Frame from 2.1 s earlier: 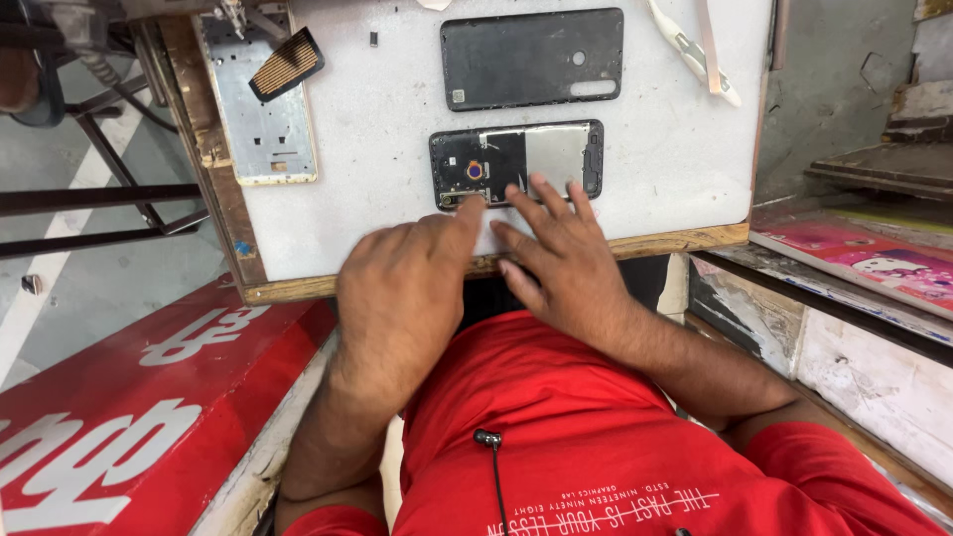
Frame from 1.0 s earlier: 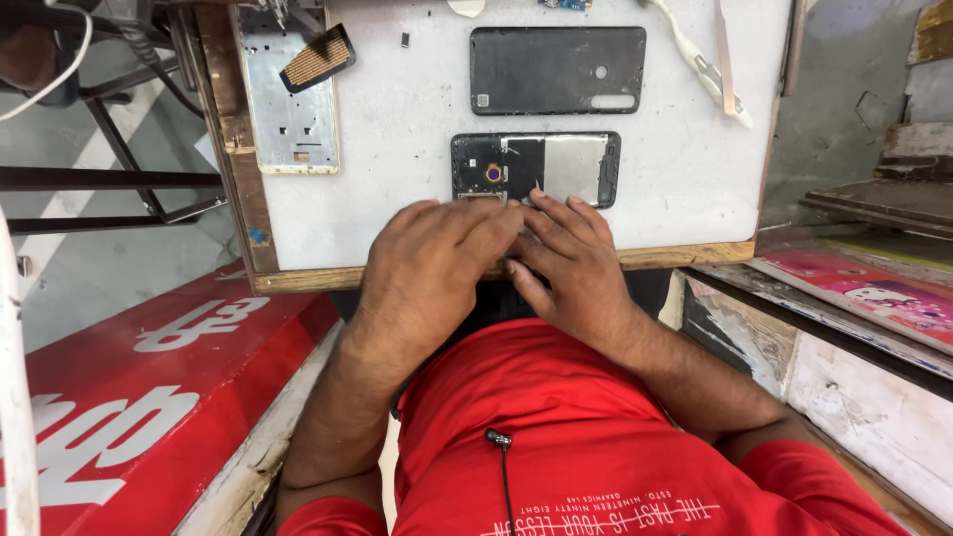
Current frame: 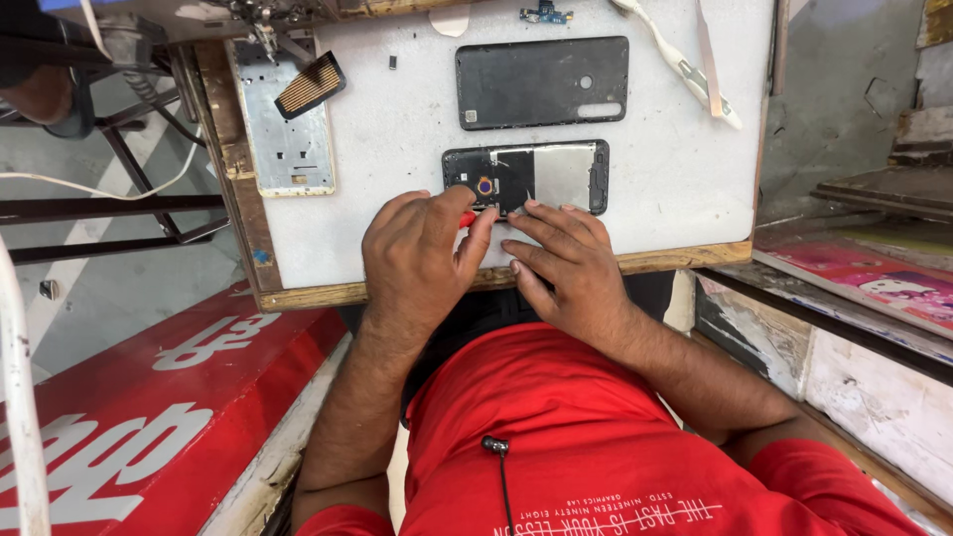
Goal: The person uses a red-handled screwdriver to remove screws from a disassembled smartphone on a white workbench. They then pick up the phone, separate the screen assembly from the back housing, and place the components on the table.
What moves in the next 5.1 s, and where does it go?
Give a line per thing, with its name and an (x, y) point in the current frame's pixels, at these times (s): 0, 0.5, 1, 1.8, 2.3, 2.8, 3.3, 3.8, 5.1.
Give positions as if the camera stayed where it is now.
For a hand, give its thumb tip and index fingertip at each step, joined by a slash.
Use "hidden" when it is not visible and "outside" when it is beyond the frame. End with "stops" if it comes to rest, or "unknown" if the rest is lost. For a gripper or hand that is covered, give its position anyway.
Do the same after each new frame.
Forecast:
left hand: (494, 212)/(466, 188) (496, 231)/(503, 208) (507, 217)/(483, 186) (491, 226)/(496, 202) (486, 217)/(479, 200) (488, 222)/(473, 192) (485, 214)/(466, 192) (485, 217)/(466, 191) (486, 215)/(462, 183)
right hand: (516, 267)/(506, 246) (515, 266)/(509, 246) (513, 264)/(504, 245) (541, 269)/(526, 254) (584, 401)/(555, 386) (516, 239)/(507, 216) (507, 230)/(500, 207) (502, 232)/(494, 208) (528, 236)/(514, 216)

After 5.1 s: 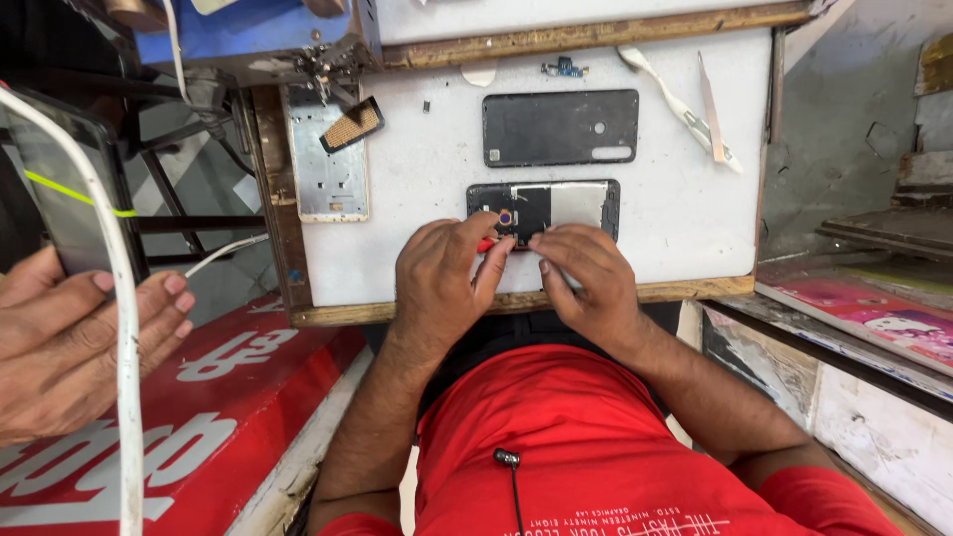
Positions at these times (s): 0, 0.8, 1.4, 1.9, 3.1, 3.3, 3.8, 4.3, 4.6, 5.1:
red-handled screwdriver: (487, 244) (483, 240) (480, 237) (481, 204) (501, 236) (472, 241) (459, 231) (475, 227) (478, 229) (486, 244)
left hand: (509, 241)/(490, 212) (526, 256)/(522, 230) (504, 233)/(476, 206) (498, 198)/(470, 170) (514, 229)/(499, 212) (487, 234)/(463, 219) (475, 225)/(448, 205) (492, 225)/(468, 201) (495, 224)/(474, 201) (500, 237)/(484, 219)
right hand: (547, 261)/(535, 243) (599, 232)/(590, 220) (599, 233)/(594, 220) (640, 214)/(630, 189) (552, 247)/(553, 224) (528, 246)/(536, 239) (564, 164)/(569, 161) (625, 203)/(621, 191) (643, 204)/(637, 191) (649, 198)/(638, 186)

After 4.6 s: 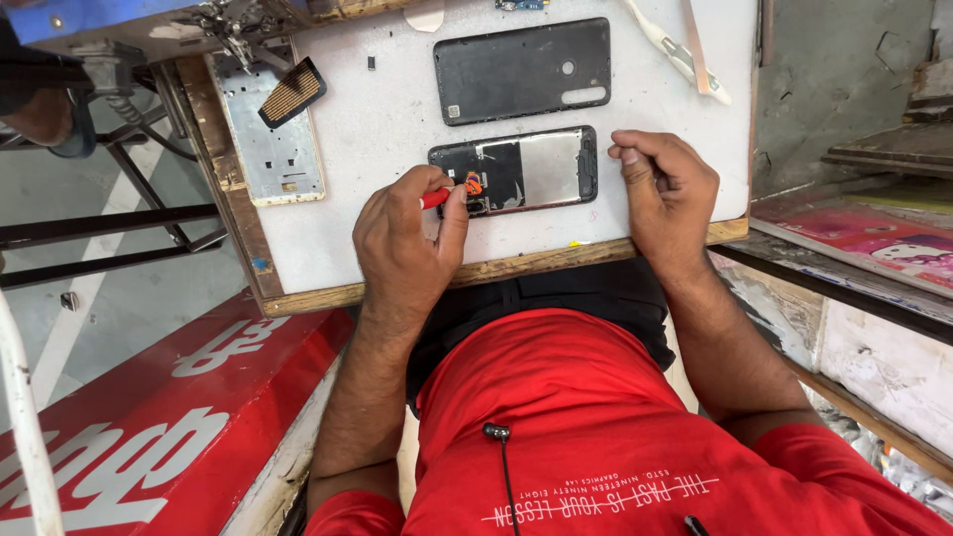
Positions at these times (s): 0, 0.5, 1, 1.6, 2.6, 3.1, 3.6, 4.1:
red-handled screwdriver: (442, 195) (454, 211) (484, 209) (555, 118) hidden hidden hidden hidden
left hand: (462, 188)/(432, 164) (470, 201)/(445, 184) (503, 217)/(473, 189) (579, 122)/(558, 64) (611, 135)/(650, 91) (620, 119)/(662, 80) (607, 134)/(660, 103) (604, 142)/(646, 117)
right hand: (625, 148)/(618, 134) (631, 141)/(618, 129) (620, 146)/(609, 130) (579, 217)/(617, 106) (577, 214)/(618, 140) (590, 196)/(620, 136) (611, 159)/(622, 118) (615, 155)/(610, 121)

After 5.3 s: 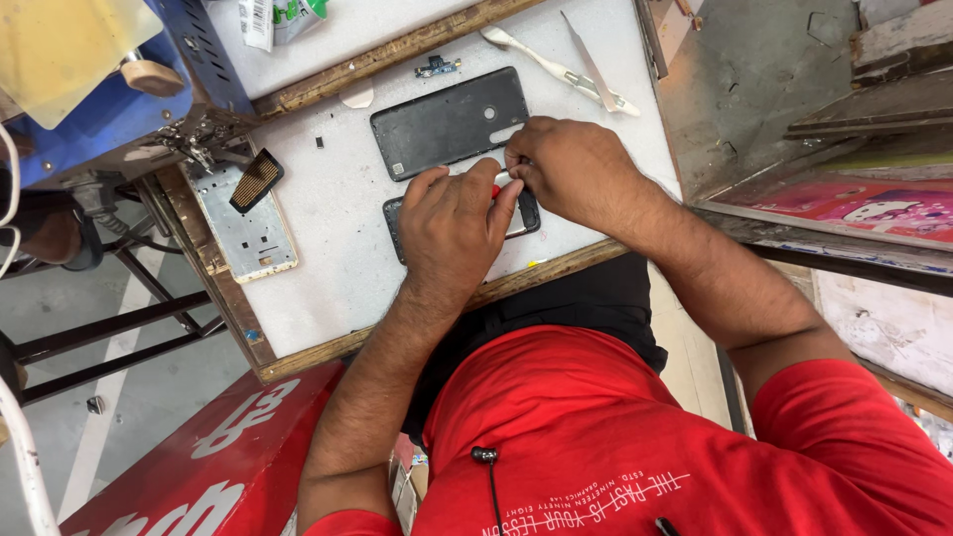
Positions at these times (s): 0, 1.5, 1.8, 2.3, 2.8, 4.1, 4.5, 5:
left hand: (521, 185)/(492, 162) (502, 204)/(515, 168) (502, 200)/(515, 165) (499, 199)/(514, 166) (502, 206)/(514, 177) (518, 208)/(534, 174) (533, 201)/(537, 171) (526, 202)/(541, 186)
right hand: (521, 170)/(521, 162) outside outside outside (570, 95)/(564, 53) (549, 198)/(538, 174) (553, 197)/(540, 166) (548, 173)/(532, 143)

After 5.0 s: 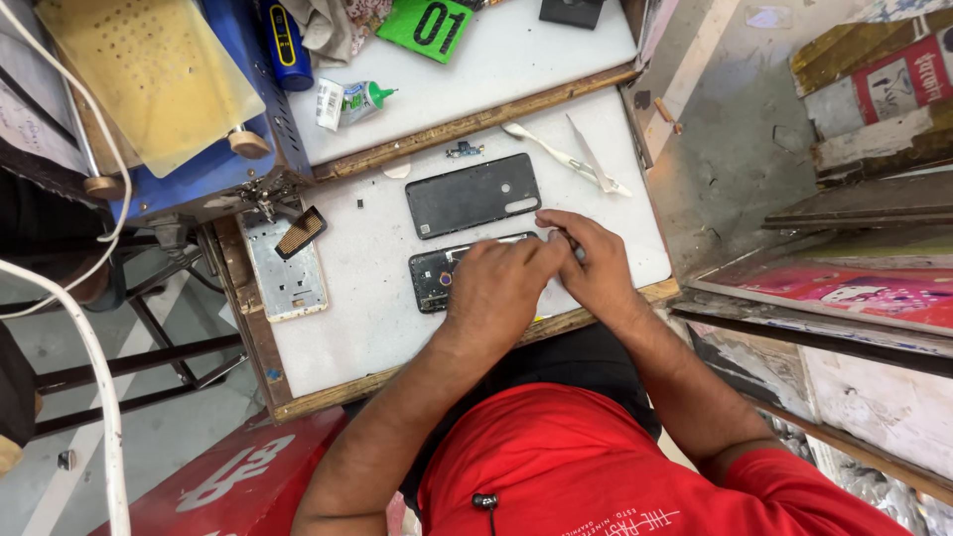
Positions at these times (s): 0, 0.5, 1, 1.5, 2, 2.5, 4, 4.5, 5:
red-handled screwdriver: hidden hidden hidden hidden (514, 245) hidden (456, 254) (424, 278) (420, 278)
left hand: (536, 257)/(550, 244) (526, 262)/(550, 234) (531, 256)/(529, 226) (525, 273)/(546, 240) (524, 253)/(514, 220) (530, 260)/(553, 239) (473, 252)/(447, 231) (441, 270)/(405, 262) (441, 272)/(405, 264)
right hand: (554, 235)/(542, 209) (561, 236)/(548, 215) (560, 235)/(544, 218) (544, 241)/(527, 222) (552, 239)/(534, 223) (549, 239)/(538, 224) (531, 265)/(527, 251) (527, 262)/(526, 254) (521, 262)/(524, 248)

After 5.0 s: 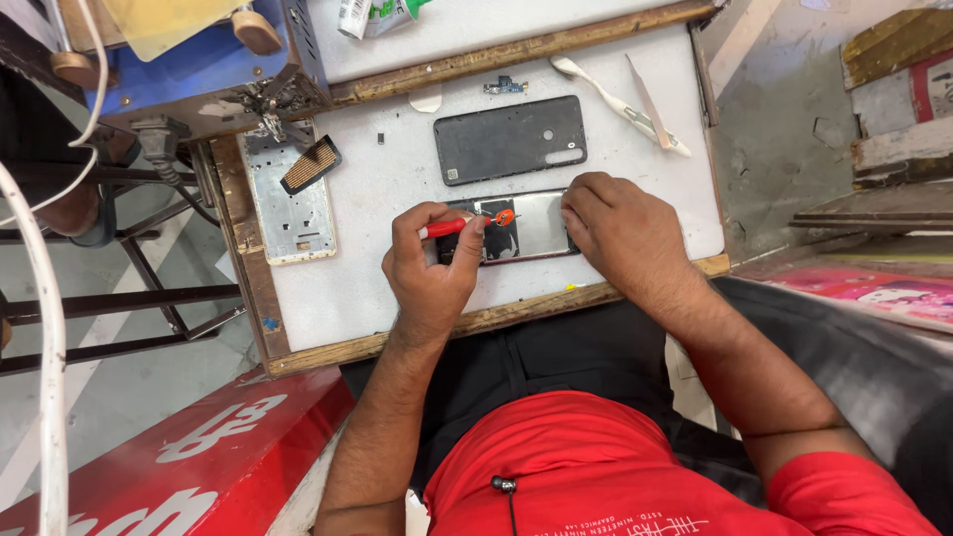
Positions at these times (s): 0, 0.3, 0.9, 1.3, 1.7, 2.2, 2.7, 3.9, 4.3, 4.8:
red-handled screwdriver: (457, 225) (458, 222) (454, 224) (452, 226) (459, 224) (456, 225) (453, 226) (542, 225) hidden hidden
left hand: (479, 221)/(442, 208) (479, 220)/(442, 206) (476, 221)/(437, 206) (475, 221)/(439, 206) (482, 222)/(447, 207) (476, 222)/(441, 206) (475, 221)/(438, 206) (559, 227)/(540, 198) (588, 242)/(616, 216) (590, 226)/(607, 200)
right hand: (566, 219)/(571, 203) (578, 228)/(577, 212) (573, 224)/(572, 211) (575, 234)/(571, 217) (576, 229)/(577, 217) (562, 223)/(570, 210) (557, 179)/(566, 165) (624, 216)/(606, 207) (609, 228)/(592, 209) (590, 234)/(590, 216)

